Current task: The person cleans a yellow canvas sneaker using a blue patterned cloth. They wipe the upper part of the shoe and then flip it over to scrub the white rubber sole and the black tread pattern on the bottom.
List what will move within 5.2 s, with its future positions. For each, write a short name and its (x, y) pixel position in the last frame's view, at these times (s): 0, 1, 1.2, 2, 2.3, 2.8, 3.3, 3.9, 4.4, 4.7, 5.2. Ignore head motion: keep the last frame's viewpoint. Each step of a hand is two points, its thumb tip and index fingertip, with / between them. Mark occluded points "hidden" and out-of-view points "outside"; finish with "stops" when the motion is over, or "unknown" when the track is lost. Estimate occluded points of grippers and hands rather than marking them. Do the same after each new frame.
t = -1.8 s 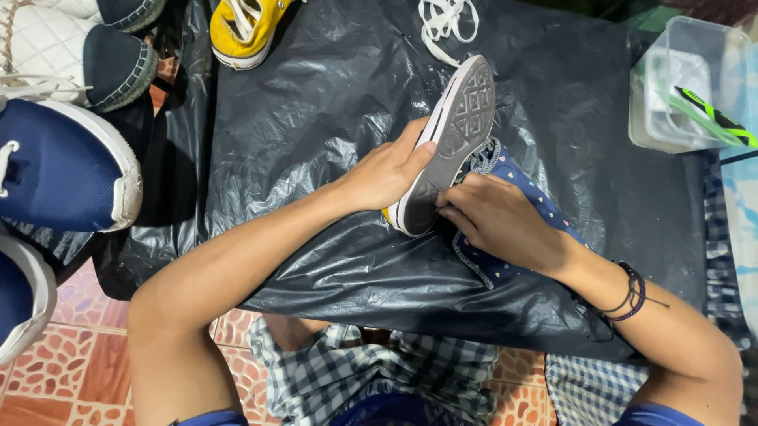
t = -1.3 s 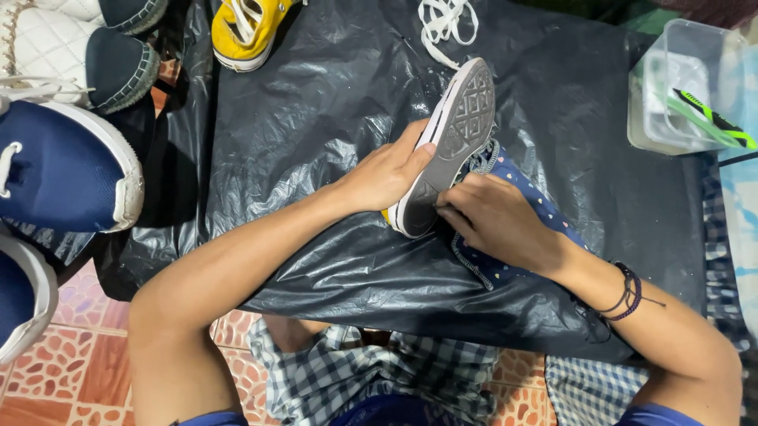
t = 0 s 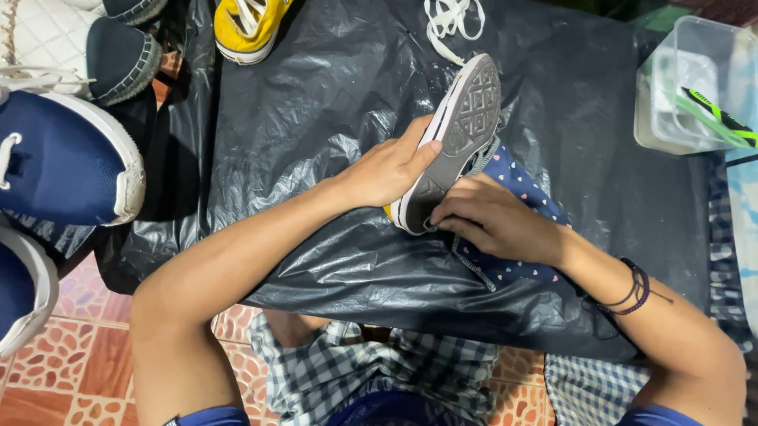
blue patterned cloth: (514, 213) (522, 208) (523, 207) (509, 234) stops
left hand: (433, 138)/(435, 123) (434, 139)/(437, 123) (434, 140)/(437, 122) (446, 156)/(448, 129) (444, 148)/(452, 128) stops
right hand: (441, 222)/(436, 222) (420, 221)/(425, 219) (431, 222)/(439, 216) (467, 161)/(472, 153) (455, 154)/(457, 150) (459, 159)/(458, 161) (457, 158)/(458, 158) (457, 163)/(461, 159) (456, 159)/(459, 159) (457, 163)/(466, 163) (471, 162)/(484, 163)

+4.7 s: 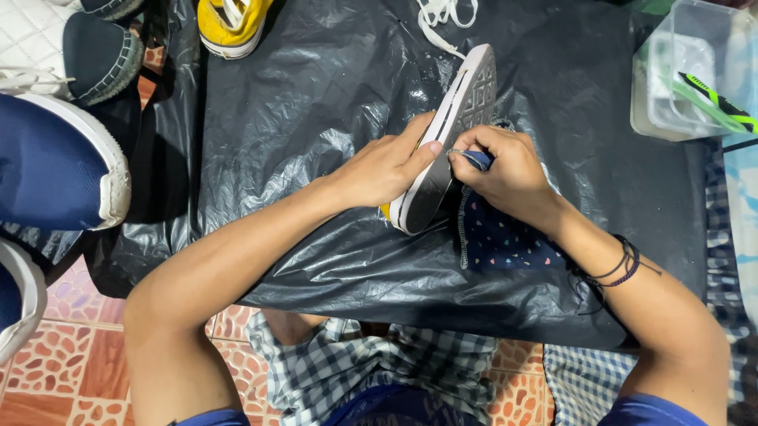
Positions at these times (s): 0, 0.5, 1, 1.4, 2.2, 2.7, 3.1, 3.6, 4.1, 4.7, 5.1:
yellow canvas sneaker: (442, 140) (440, 139) (439, 139) (439, 140) (437, 140) (441, 139) (441, 142) (438, 142) (439, 140) (428, 149) (424, 150)
blue patterned cloth: (505, 226) (508, 222) (511, 217) (509, 218) (497, 227) (505, 217) (503, 220) (502, 218) (509, 218) (517, 215) (518, 218)
left hand: (434, 143)/(440, 123) (433, 143)/(439, 122) (431, 142)/(438, 120) (431, 142)/(436, 120) (428, 143)/(435, 120) (437, 149)/(439, 125) (444, 174)/(443, 128) (440, 174)/(441, 125) (438, 169)/(440, 122) (406, 173)/(422, 141) (415, 162)/(416, 138)
right hand: (450, 156)/(459, 155) (464, 154)/(478, 154) (471, 142)/(484, 139) (464, 141)/(478, 138) (445, 144)/(445, 140) (478, 124)/(485, 118) (461, 129)/(464, 123) (459, 136)/(473, 132) (467, 141)/(473, 136) (490, 124)/(491, 116) (482, 131)/(480, 127)

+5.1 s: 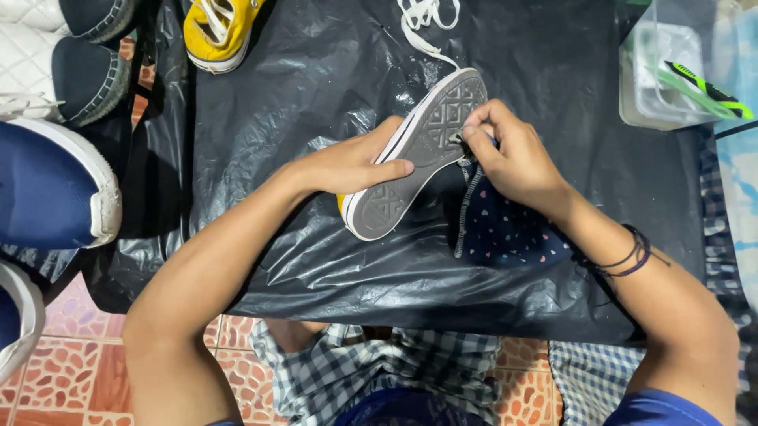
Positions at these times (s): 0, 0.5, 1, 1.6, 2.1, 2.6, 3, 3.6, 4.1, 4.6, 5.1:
blue patterned cloth: (510, 218) (537, 202) (537, 180) (529, 191) (520, 200) (526, 193) (524, 195) (526, 191) stops
left hand: (406, 166)/(406, 142) (395, 185)/(420, 118) (408, 182)/(434, 117) (408, 186)/(434, 120) (407, 187)/(434, 120) (404, 186)/(431, 120) stops
right hand: (471, 133)/(470, 129) (516, 118)/(512, 104) (438, 156)/(435, 146) (437, 132)/(442, 125) (445, 131)/(447, 121) (477, 101)/(487, 92) (461, 111)/(464, 104) (469, 105)/(471, 97) (485, 96)/(484, 86) (500, 102)/(499, 94) (489, 95)/(488, 84)

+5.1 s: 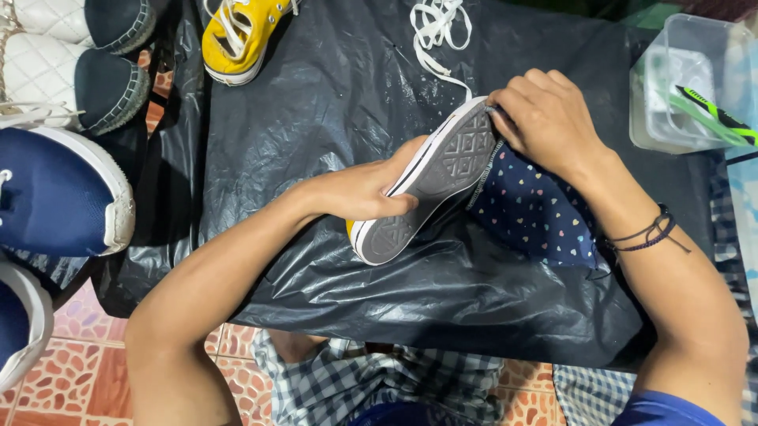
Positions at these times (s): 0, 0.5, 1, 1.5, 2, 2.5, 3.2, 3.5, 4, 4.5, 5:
blue patterned cloth: (535, 205) (535, 203) (533, 209) (531, 204) (522, 217) (512, 221) (525, 204) (529, 199) (533, 196) (528, 201) (526, 212)
right hand: (496, 111)/(495, 99) (493, 108)/(494, 99) (483, 115)/(483, 105) (490, 125)/(489, 108) (488, 110)/(482, 107) (456, 131)/(454, 125) (495, 117)/(502, 115) (500, 112)/(505, 111) (504, 107)/(509, 104) (492, 112)/(496, 109) (511, 121)/(507, 121)

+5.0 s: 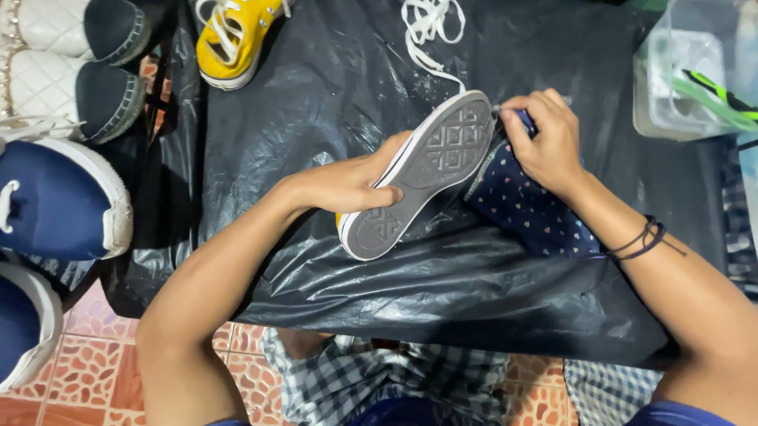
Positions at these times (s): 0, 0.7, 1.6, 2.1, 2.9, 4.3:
blue patterned cloth: (527, 202) (530, 205) (534, 210) (527, 206) (537, 188) (521, 217)
left hand: (393, 196)/(421, 136) (396, 195)/(426, 134) (404, 209)/(428, 146) (402, 205)/(426, 142) stops
right hand: (508, 111)/(504, 111) (493, 126)/(499, 121) (468, 144)/(465, 143) (464, 148)/(455, 146) (445, 160)/(442, 157) (457, 167)/(464, 169)

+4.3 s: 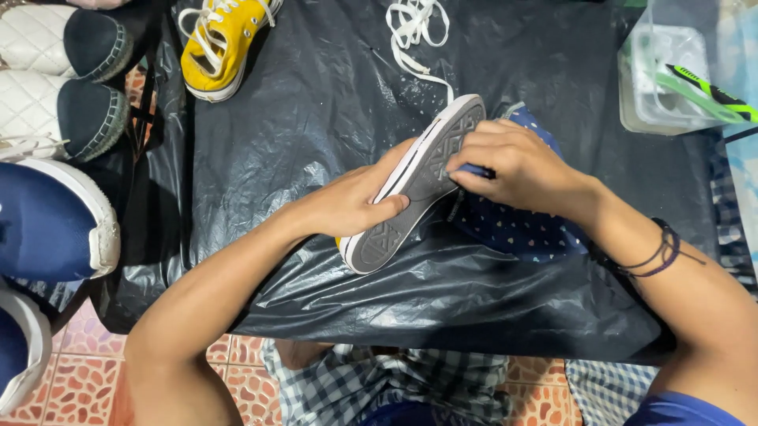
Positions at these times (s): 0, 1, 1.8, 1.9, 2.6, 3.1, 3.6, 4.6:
right hand: (450, 166)/(457, 168) (440, 170)/(440, 165) (434, 174)/(454, 176) (437, 166)/(442, 164) (441, 163)/(453, 166) (435, 176)/(456, 179) (441, 165)/(440, 163) (451, 158)/(452, 156)

